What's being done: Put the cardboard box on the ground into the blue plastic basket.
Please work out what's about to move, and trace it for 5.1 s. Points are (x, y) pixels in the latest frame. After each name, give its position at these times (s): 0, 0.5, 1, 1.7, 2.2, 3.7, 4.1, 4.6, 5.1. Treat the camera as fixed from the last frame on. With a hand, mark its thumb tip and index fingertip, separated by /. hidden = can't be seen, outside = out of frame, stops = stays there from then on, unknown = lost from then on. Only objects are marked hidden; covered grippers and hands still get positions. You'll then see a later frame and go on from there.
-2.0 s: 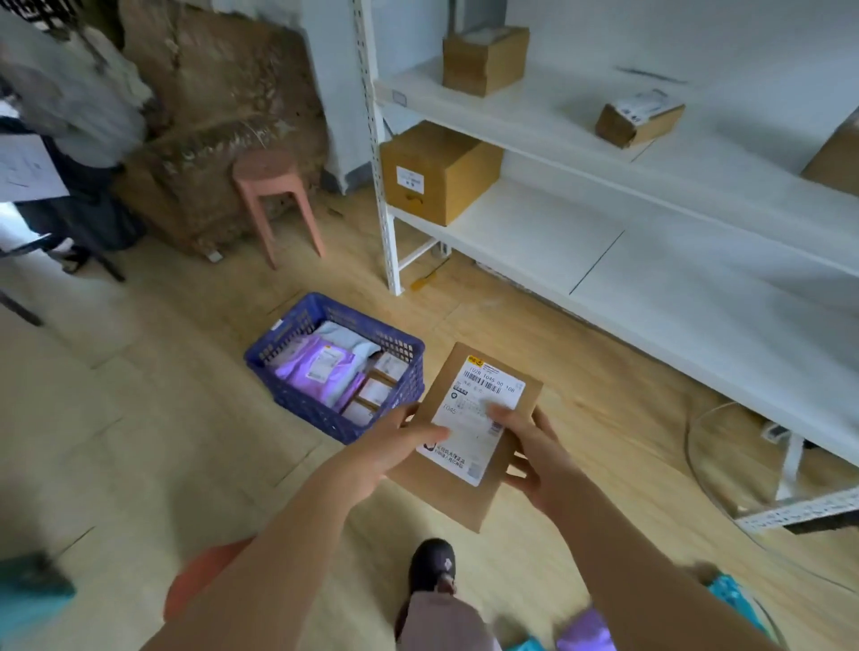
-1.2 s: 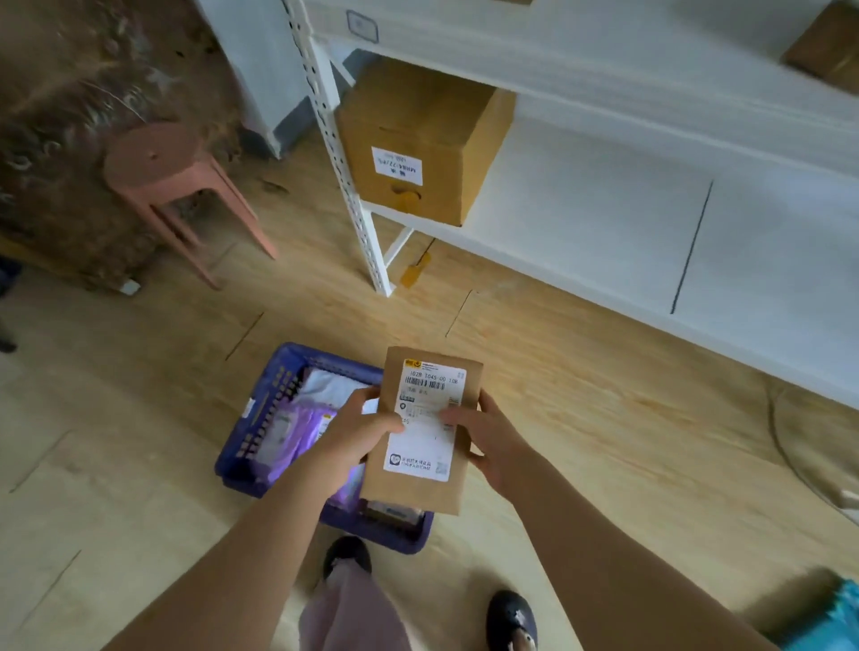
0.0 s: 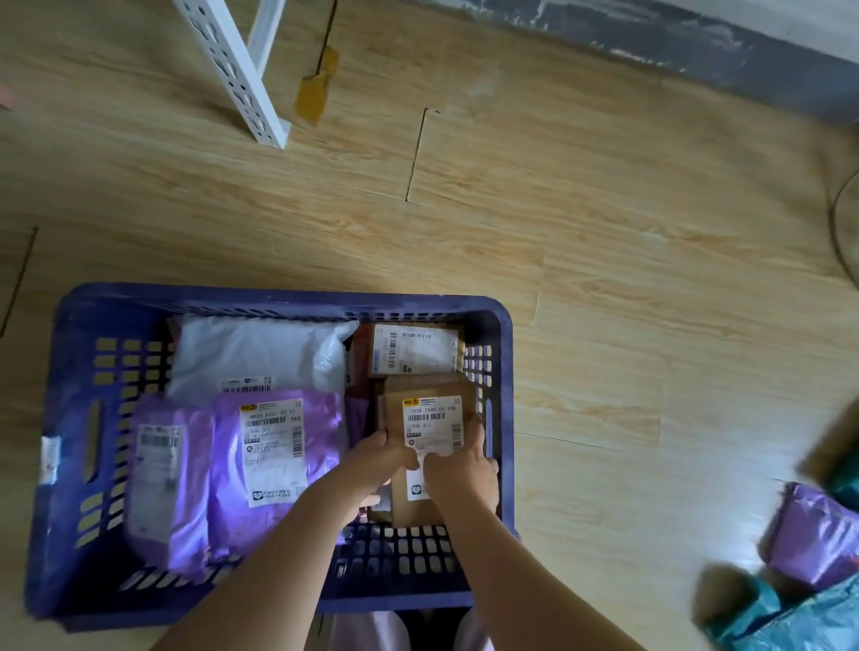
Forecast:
flat cardboard box with yellow-marked label: (429, 450) (420, 455) (430, 475) (444, 486) stops
left hand: (417, 462)/(414, 440) (395, 445)/(387, 411) (410, 467)/(406, 430) (430, 449)/(440, 425) unknown
right hand: (437, 460)/(478, 415) (437, 447)/(467, 420) (443, 468)/(475, 429) (516, 458)/(489, 426) unknown

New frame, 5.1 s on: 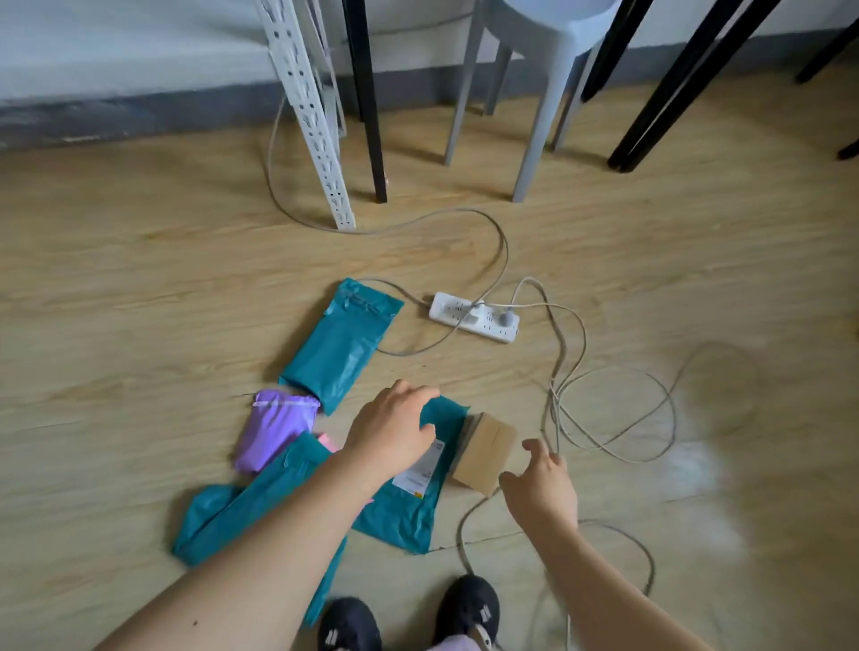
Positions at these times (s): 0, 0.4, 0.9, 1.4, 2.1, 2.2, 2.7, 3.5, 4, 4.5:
cardboard box with red-marked label: (483, 452) (486, 446) (484, 440) (440, 397) outside outside hidden outside outside outside
left hand: (430, 415)/(440, 380) (427, 432)/(429, 407) (401, 438)/(403, 415) (305, 417)/(303, 367) unknown
right hand: (509, 476)/(525, 439) (449, 460)/(505, 437) (461, 456)/(505, 418) (431, 432)/(468, 366) unknown

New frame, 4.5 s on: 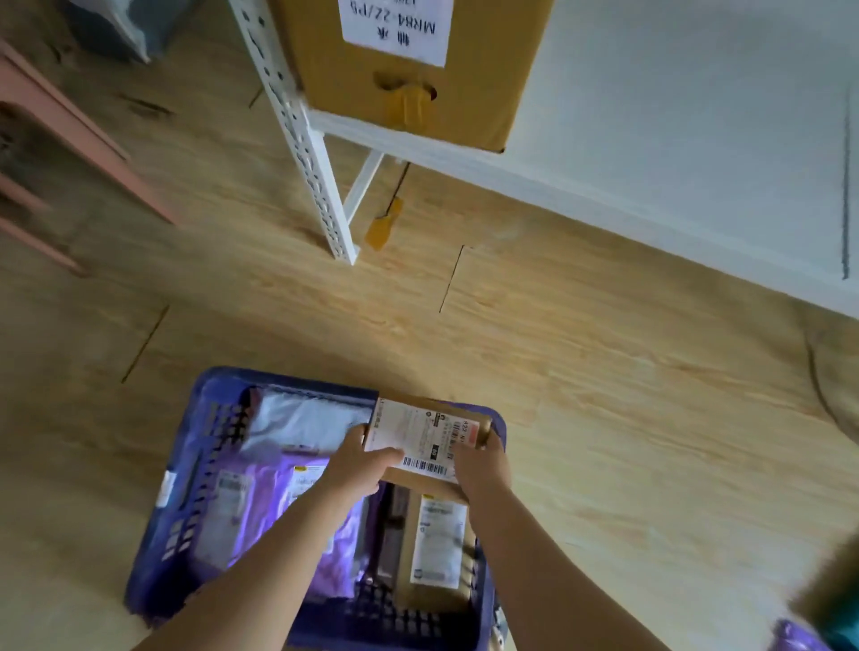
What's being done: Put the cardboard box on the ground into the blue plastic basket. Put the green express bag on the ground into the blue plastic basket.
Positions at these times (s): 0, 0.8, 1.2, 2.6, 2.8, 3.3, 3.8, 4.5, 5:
left hand: (398, 454)/(383, 432) (414, 453)/(397, 463) (408, 457)/(401, 428) unknown
right hand: (466, 445)/(476, 425) (451, 456)/(480, 437) (457, 468)/(460, 432) unknown

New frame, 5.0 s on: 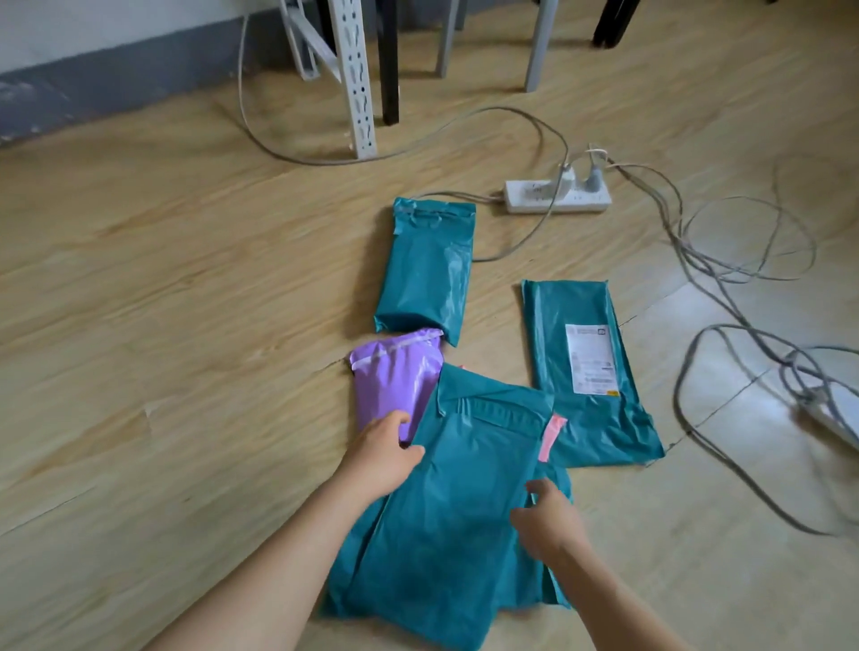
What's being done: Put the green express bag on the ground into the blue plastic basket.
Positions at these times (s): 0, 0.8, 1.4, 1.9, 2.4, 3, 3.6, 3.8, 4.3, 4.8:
long green express bag: (454, 503) (414, 449) hidden hidden hidden hidden hidden hidden outside outside
left hand: (420, 444)/(405, 412) (401, 398)/(401, 391) unknown
right hand: (519, 518)/(521, 490) (478, 425)/(476, 419) unknown

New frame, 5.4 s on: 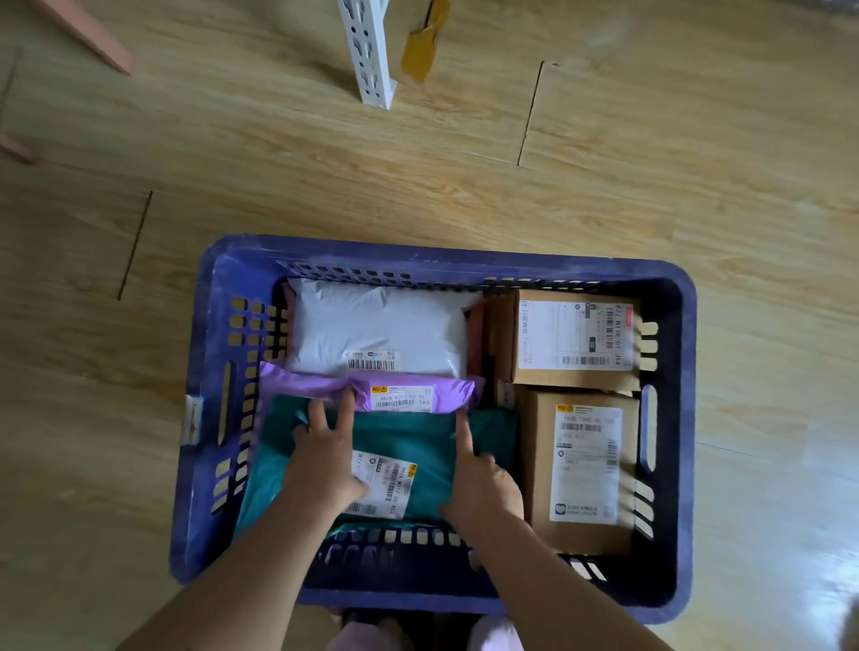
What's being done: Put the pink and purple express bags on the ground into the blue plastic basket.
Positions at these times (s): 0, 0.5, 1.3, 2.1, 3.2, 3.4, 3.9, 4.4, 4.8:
long green express bag: (383, 464) (429, 455) (429, 455) (429, 455) (429, 455) (429, 455) (429, 455) hidden hidden
left hand: (368, 481)/(347, 378) (413, 417)/(406, 289) unknown
right hand: (457, 494)/(467, 400) (587, 487)/(564, 359) unknown

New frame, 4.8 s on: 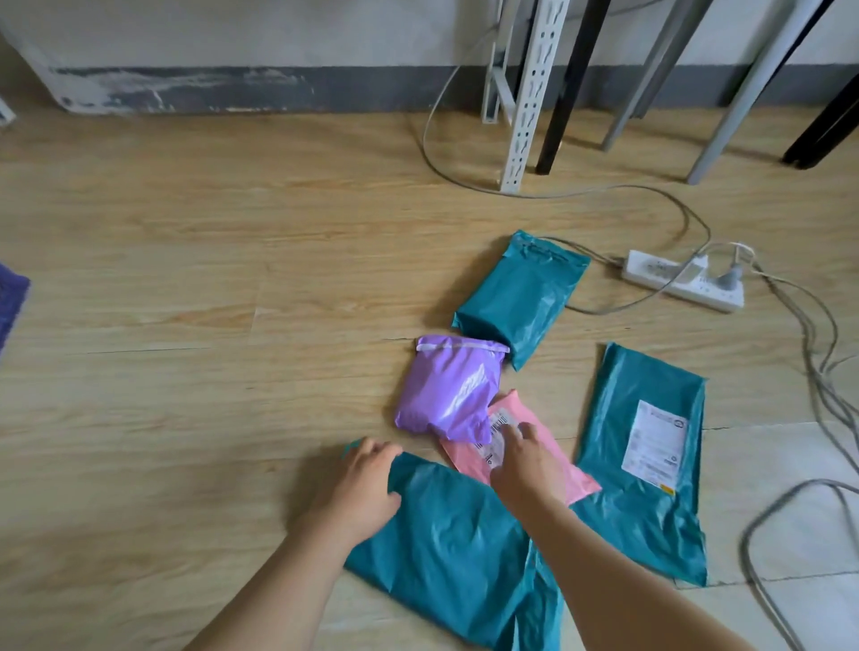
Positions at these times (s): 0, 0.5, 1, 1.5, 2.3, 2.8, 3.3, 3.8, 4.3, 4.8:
pink express bag: (514, 450) (500, 459) (533, 422) (408, 418) (374, 405) (372, 387) (396, 384) (388, 378) outside hidden
small purple express bag: (451, 388) (451, 388) (451, 388) (451, 388) (434, 386) (436, 391) (441, 413) (446, 431) (457, 96) hidden
left hand: (397, 489)/(404, 445) (438, 464)/(433, 436) (448, 427)/(427, 402) (388, 419)/(385, 413) (351, 409)/(348, 404) (355, 385)/(369, 394) (374, 385)/(380, 394) (360, 361)/(372, 375) unknown
right hand: (508, 465)/(501, 425) (521, 486)/(549, 437) (556, 425)/(559, 431) (465, 416)/(463, 415) (434, 396)/(435, 403) (427, 381)/(431, 370) (424, 378)/(448, 324) (454, 366)/(443, 366) outside unknown

